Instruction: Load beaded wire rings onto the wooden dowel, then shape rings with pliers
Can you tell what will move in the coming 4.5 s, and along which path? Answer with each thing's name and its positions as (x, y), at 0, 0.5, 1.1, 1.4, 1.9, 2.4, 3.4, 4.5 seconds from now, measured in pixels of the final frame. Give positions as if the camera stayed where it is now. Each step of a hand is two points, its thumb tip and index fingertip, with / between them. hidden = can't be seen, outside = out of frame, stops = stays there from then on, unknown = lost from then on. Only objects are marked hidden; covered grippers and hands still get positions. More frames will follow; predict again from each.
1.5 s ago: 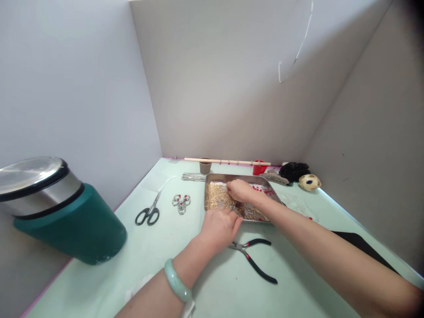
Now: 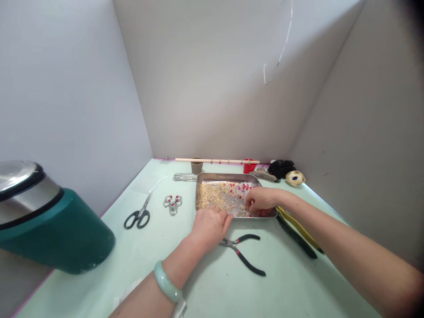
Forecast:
left hand: (231, 215)/(224, 222) (231, 214)/(224, 221) (231, 215)/(224, 221) (231, 215)/(224, 221) (231, 216)/(225, 220) (211, 202)/(219, 199) (203, 200)/(210, 198) (204, 198)/(210, 198)
right hand: (247, 207)/(246, 204) (240, 213)/(238, 209) unknown

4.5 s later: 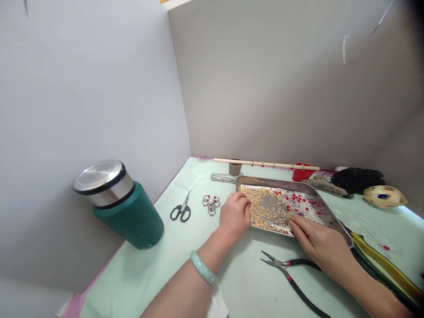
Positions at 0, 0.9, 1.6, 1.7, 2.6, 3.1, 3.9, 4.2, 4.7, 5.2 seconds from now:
left hand: (246, 205)/(253, 206) (219, 191)/(223, 189) (205, 195)/(209, 193) (206, 196)/(209, 195) (204, 195)/(206, 195) (213, 202)/(214, 202) (212, 206)/(217, 208) (212, 209)/(216, 210) (212, 207)/(216, 208) (210, 202)/(214, 203)

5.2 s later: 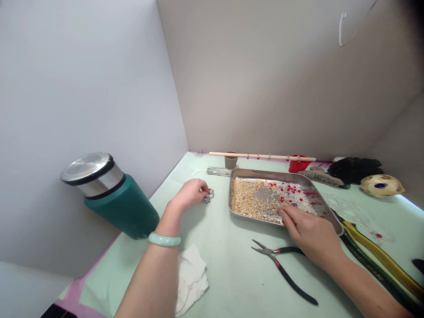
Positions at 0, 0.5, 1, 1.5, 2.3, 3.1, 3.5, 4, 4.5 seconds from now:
wooden dowel: (258, 156) (258, 156) (258, 156) (258, 156) (259, 155) (257, 180) (254, 184) (281, 186) (267, 155)
left hand: (204, 193)/(207, 195) (199, 191)/(203, 191) (198, 188)/(200, 189) (204, 188)/(204, 189) (247, 197)/(248, 202) (238, 180)/(237, 173) (236, 181)/(235, 169) (207, 167)/(212, 165) (223, 175)/(226, 178)
right hand: (282, 213)/(281, 214) (281, 213)/(280, 214) (281, 212)/(281, 215) (282, 213)/(281, 216) (278, 163)/(278, 156) (278, 185)/(275, 182) (278, 195)/(271, 188) (329, 203)/(318, 191) (288, 160)/(287, 156)

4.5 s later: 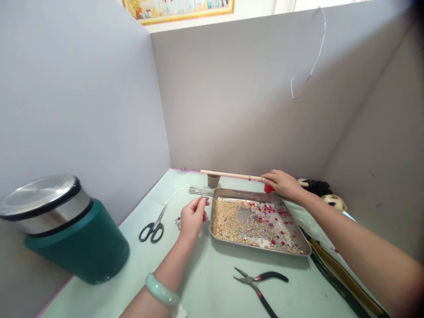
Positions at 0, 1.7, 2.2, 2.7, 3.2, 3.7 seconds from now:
wooden dowel: (246, 177) hidden (245, 209) (239, 215) stops
wire ring with red bead: hidden (183, 196) (183, 188) (178, 183) (191, 191) (217, 204)
left hand: (206, 197)/(209, 199) (187, 197)/(186, 197) (185, 191)/(184, 185) (178, 186)/(177, 181) (192, 190)/(192, 189) (214, 201)/(212, 194)

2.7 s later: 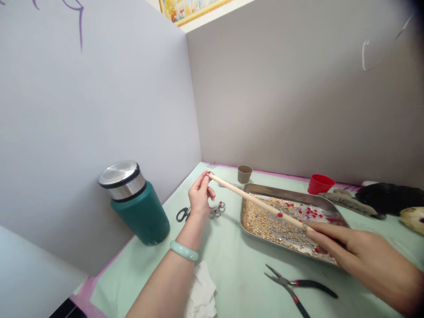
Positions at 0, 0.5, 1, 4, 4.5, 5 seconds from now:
wooden dowel: (273, 211) (271, 209) (269, 210) (285, 214) (281, 217) (274, 221)
wire ring with red bead: (209, 174) (221, 182) (248, 197) hidden (260, 203) (255, 207)
left hand: (209, 177)/(208, 173) (223, 181)/(222, 181) (245, 194)/(242, 188) (214, 180)/(217, 179) (216, 180)/(215, 175) (213, 182)/(211, 176)

